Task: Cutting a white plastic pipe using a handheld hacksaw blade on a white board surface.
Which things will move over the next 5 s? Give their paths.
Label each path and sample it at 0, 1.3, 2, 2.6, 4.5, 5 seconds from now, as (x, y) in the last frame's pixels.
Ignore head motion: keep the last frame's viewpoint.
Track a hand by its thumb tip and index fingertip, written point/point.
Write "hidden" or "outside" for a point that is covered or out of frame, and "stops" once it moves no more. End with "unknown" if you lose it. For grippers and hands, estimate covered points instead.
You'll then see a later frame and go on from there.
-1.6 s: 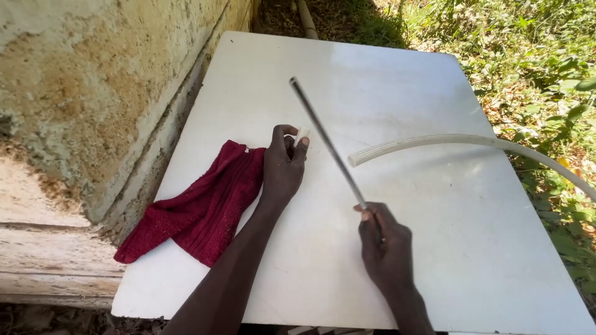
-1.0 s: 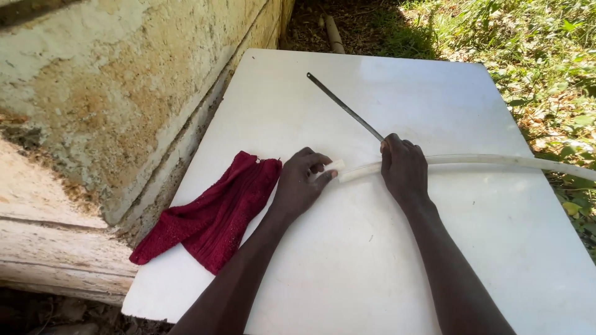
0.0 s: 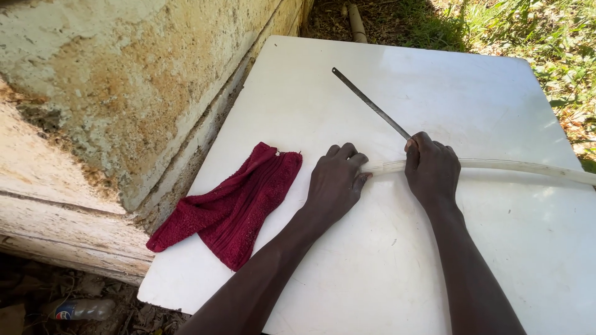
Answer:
hacksaw blade: (374, 107) (375, 159) (382, 173) (425, 142) hidden outside
long curved white plastic pipe: (489, 164) (506, 168) (494, 167) (531, 174) hidden hidden
short white pipe piece: (372, 168) (368, 167) (370, 167) (372, 166) outside hidden
right hand: (414, 142)/(411, 153) (399, 206)/(400, 221) (407, 227)/(405, 247) (454, 210)/(437, 212) outside outside

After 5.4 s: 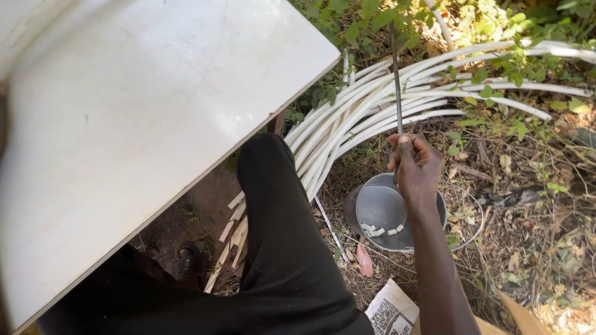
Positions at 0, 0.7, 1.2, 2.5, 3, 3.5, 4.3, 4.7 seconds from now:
hacksaw blade: (397, 84) outside outside outside outside outside outside outside
right hand: (406, 139)/(390, 139) (74, 102)/(73, 101) (31, 98)/(34, 99) (13, 81)/outside (20, 84)/outside (2, 89)/outside (12, 90)/outside (42, 105)/outside

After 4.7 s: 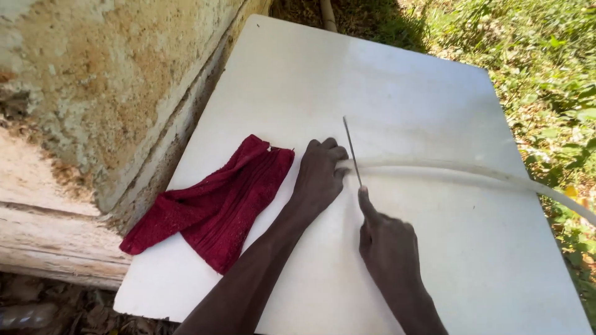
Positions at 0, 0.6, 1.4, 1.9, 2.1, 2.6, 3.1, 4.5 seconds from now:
hacksaw blade: (355, 162) (351, 133) (354, 145) (357, 164) (361, 167) (355, 140) (357, 159) (355, 154)
left hand: (346, 170)/(349, 163) (348, 172)/(351, 166) (344, 170)/(346, 165) (346, 169)/(345, 163) (347, 161)/(345, 160) (352, 161)/(347, 162) (347, 154)/(347, 158) (351, 155)/(347, 159)
right hand: (371, 217)/(361, 183) (361, 184)/(355, 156) (370, 207)/(359, 170) (377, 231)/(365, 191) (379, 219)/(382, 201) (371, 196)/(369, 199) (374, 208)/(375, 216) (369, 200)/(369, 213)

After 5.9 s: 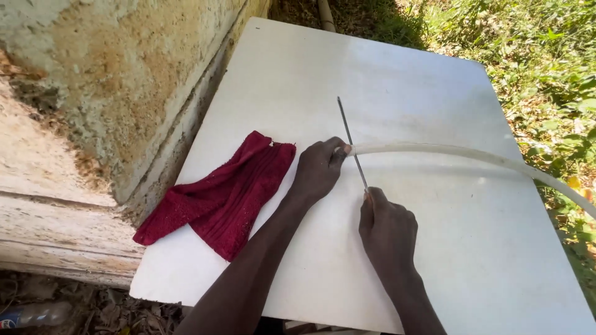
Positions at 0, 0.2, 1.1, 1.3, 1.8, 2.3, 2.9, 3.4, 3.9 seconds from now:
hacksaw blade: (352, 146) (354, 148) (356, 160) (353, 131) (349, 183) (363, 170) (385, 110) (383, 100) (381, 99)
long curved white plastic pipe: (470, 154) (477, 156) (474, 159) (483, 159) (489, 165) (489, 165) (505, 174) (481, 169) (473, 168)
short white pipe piece: hidden hidden hidden hidden (336, 138) (330, 131) (346, 144) (360, 157) (373, 160)
left hand: (350, 144)/(349, 154) (351, 152)/(349, 159) (350, 149)/(347, 155) (356, 155)/(351, 160) (349, 143)/(341, 152) (330, 131)/(334, 135) (352, 146)/(346, 140) (367, 162)/(365, 152) (376, 165)/(373, 155)
right hand: (372, 197)/(369, 197) (373, 200)/(370, 190) (370, 208)/(370, 195) (365, 183)/(365, 171) (371, 216)/(368, 205) (394, 230)/(387, 223) (417, 142)/(413, 149) (401, 142)/(397, 153) (401, 142)/(397, 152)

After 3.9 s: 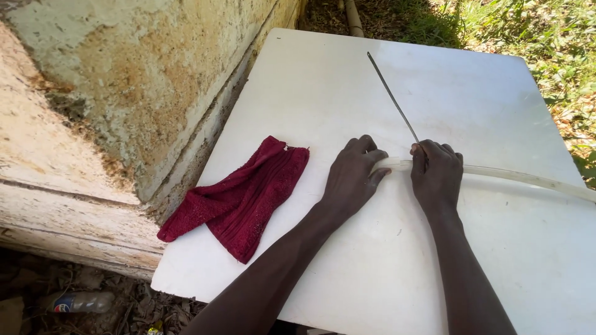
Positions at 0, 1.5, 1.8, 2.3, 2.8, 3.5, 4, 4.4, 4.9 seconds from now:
hacksaw blade: (395, 101) (415, 106) (388, 152) (390, 151) (394, 163) (395, 159) (398, 165) (396, 155) (403, 180)
long curved white plastic pipe: (498, 173) (502, 173) (516, 175) (519, 174) (519, 175) (520, 179) (517, 180) (515, 176) (540, 186)
right hand: (418, 145)/(414, 156) (429, 172)/(422, 165) (410, 201)/(407, 195) (401, 200)/(401, 191) (406, 216)/(406, 217) (409, 209)/(406, 214) (406, 206)/(406, 216) (407, 202)/(406, 210) (425, 239)/(421, 230)

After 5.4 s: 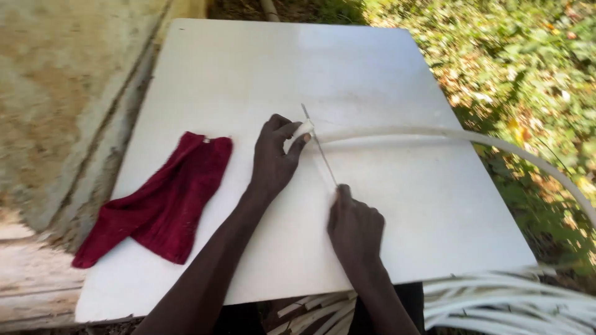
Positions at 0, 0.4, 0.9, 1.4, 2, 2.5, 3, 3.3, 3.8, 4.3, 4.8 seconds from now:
hacksaw blade: (320, 149) (325, 147) hidden hidden hidden (322, 148) (323, 145) (322, 145) (315, 137) (304, 121) (308, 134)
long curved white plastic pipe: (447, 133) (510, 167) (510, 167) (510, 167) (510, 167) (432, 128) (425, 126) stops
short white pipe piece: (303, 129) outside outside hidden hidden hidden hidden hidden hidden hidden hidden
left hand: (312, 137)/(309, 129) outside outside outside (520, 277)/(563, 188) (305, 148)/(304, 134) (311, 144)/(308, 143) (315, 147)/(311, 147) (308, 146)/(304, 147) stops
right hand: (339, 204)/(341, 193) (334, 205)/(332, 189) (356, 217)/(352, 208) (334, 208)/(327, 205) (336, 199)/(350, 180) (343, 198)/(341, 196) (347, 204)/(343, 180) (348, 202)/(343, 179) (338, 181)/(337, 166) (328, 159)/(323, 144) (335, 186)/(323, 161)

